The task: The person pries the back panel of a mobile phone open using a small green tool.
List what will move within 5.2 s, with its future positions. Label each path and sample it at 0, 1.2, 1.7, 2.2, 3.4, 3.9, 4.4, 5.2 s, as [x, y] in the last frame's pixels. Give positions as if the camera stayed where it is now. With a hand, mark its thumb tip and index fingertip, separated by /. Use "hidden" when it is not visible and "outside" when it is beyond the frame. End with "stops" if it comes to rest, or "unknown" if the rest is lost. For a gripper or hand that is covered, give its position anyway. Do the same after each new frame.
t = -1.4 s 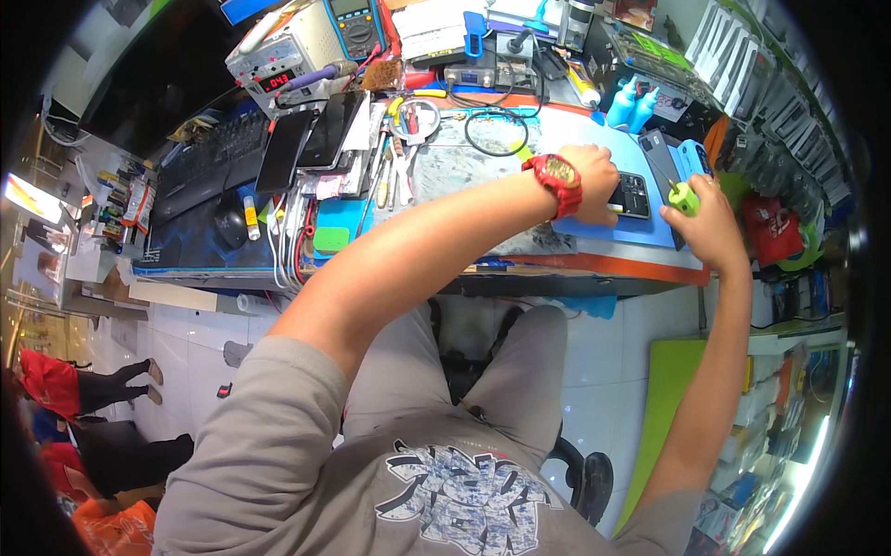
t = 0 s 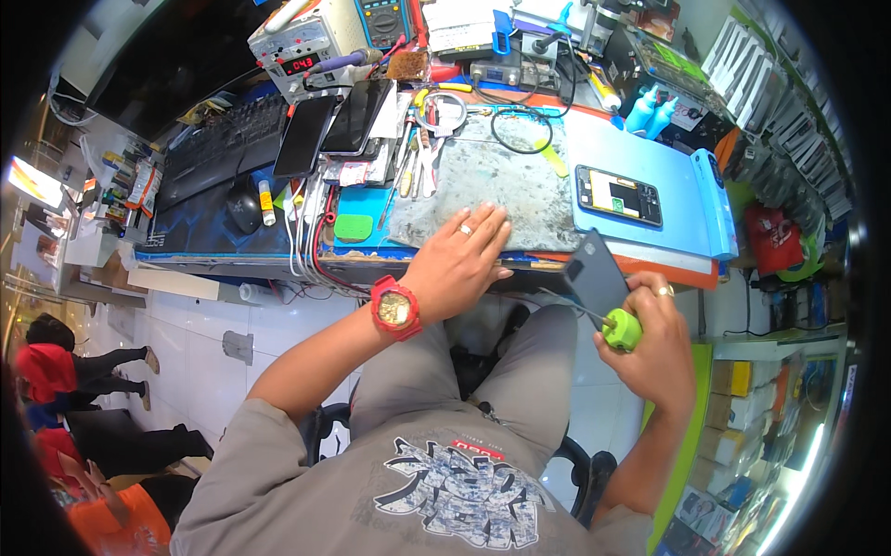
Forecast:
green-handled thin metal tool: [618, 328] [512, 362] [495, 350] [493, 348] [495, 346] stops
gray phone back panel: [599, 281] [504, 223] stops
left hand: [498, 272]/[505, 229] [479, 264]/[476, 238] [472, 268]/[468, 239] stops
right hand: [604, 336]/[634, 314] [512, 357]/[505, 341] [492, 336]/[484, 328] [496, 333]/[482, 330] [500, 331]/[485, 327] [503, 330]/[487, 324] stops

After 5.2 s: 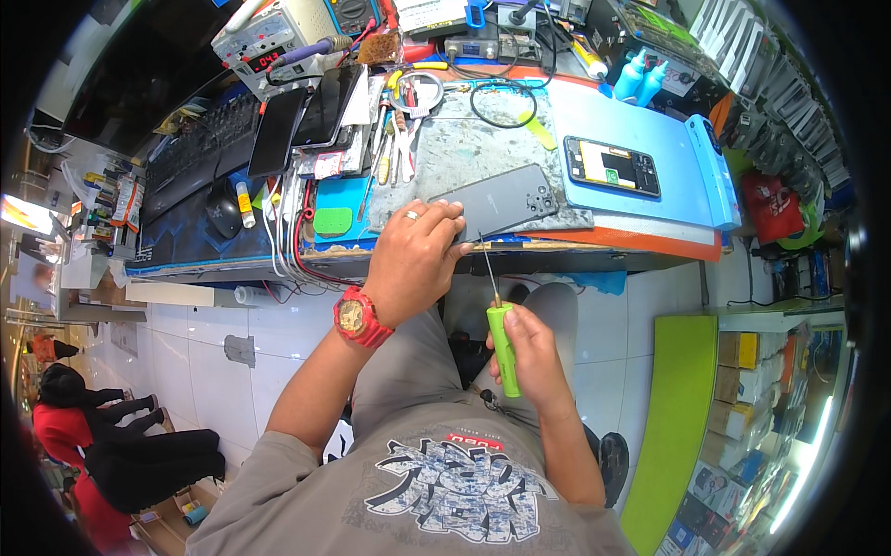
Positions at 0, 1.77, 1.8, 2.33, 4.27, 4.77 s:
right hand: [506, 313]/[490, 308] [515, 306]/[496, 305] [515, 306]/[496, 305] [517, 304]/[496, 302] stops

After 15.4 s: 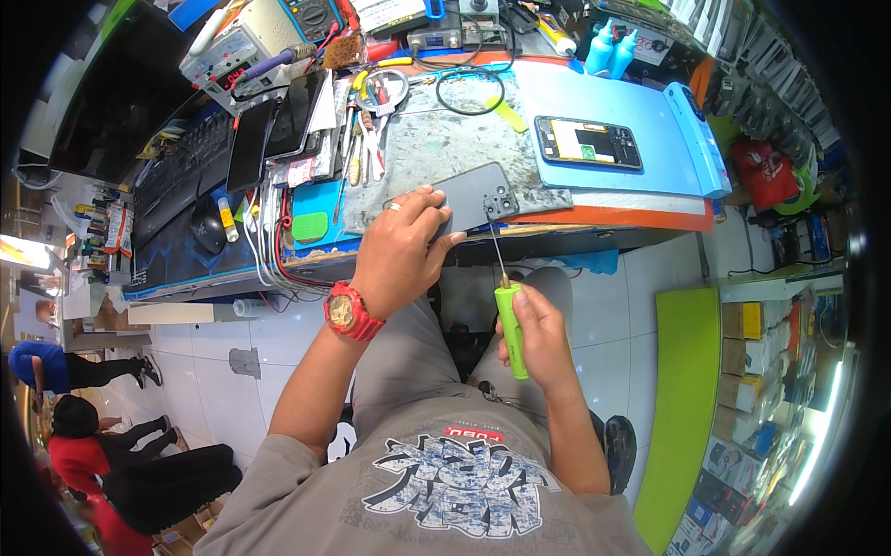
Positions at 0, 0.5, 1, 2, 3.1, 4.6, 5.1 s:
green-handled thin metal tool: [508, 309] [513, 306] [507, 308] hidden [517, 306] [519, 306] [526, 302]

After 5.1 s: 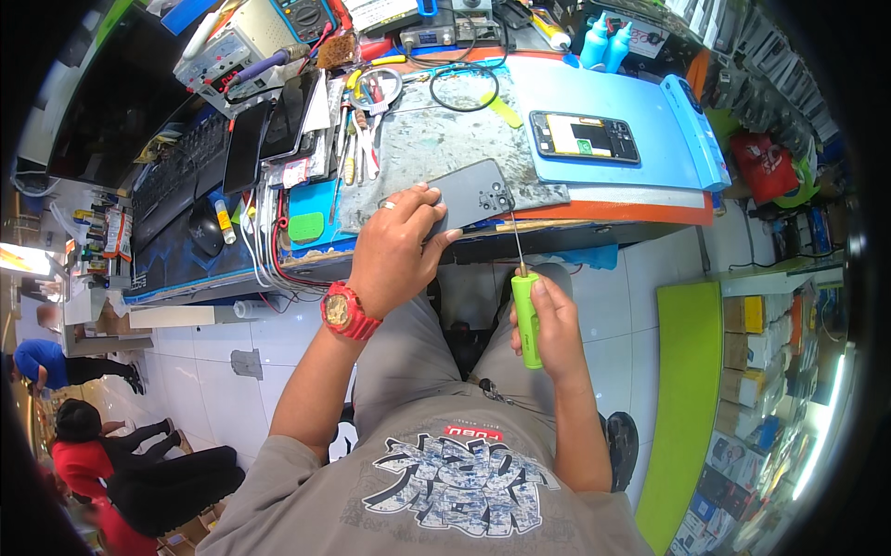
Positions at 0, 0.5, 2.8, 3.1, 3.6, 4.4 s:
right hand: [535, 282]/[514, 275] [517, 288]/[499, 280] [535, 278]/[513, 273] [537, 277]/[515, 272] [538, 274]/[515, 272] [542, 304]/[528, 288]

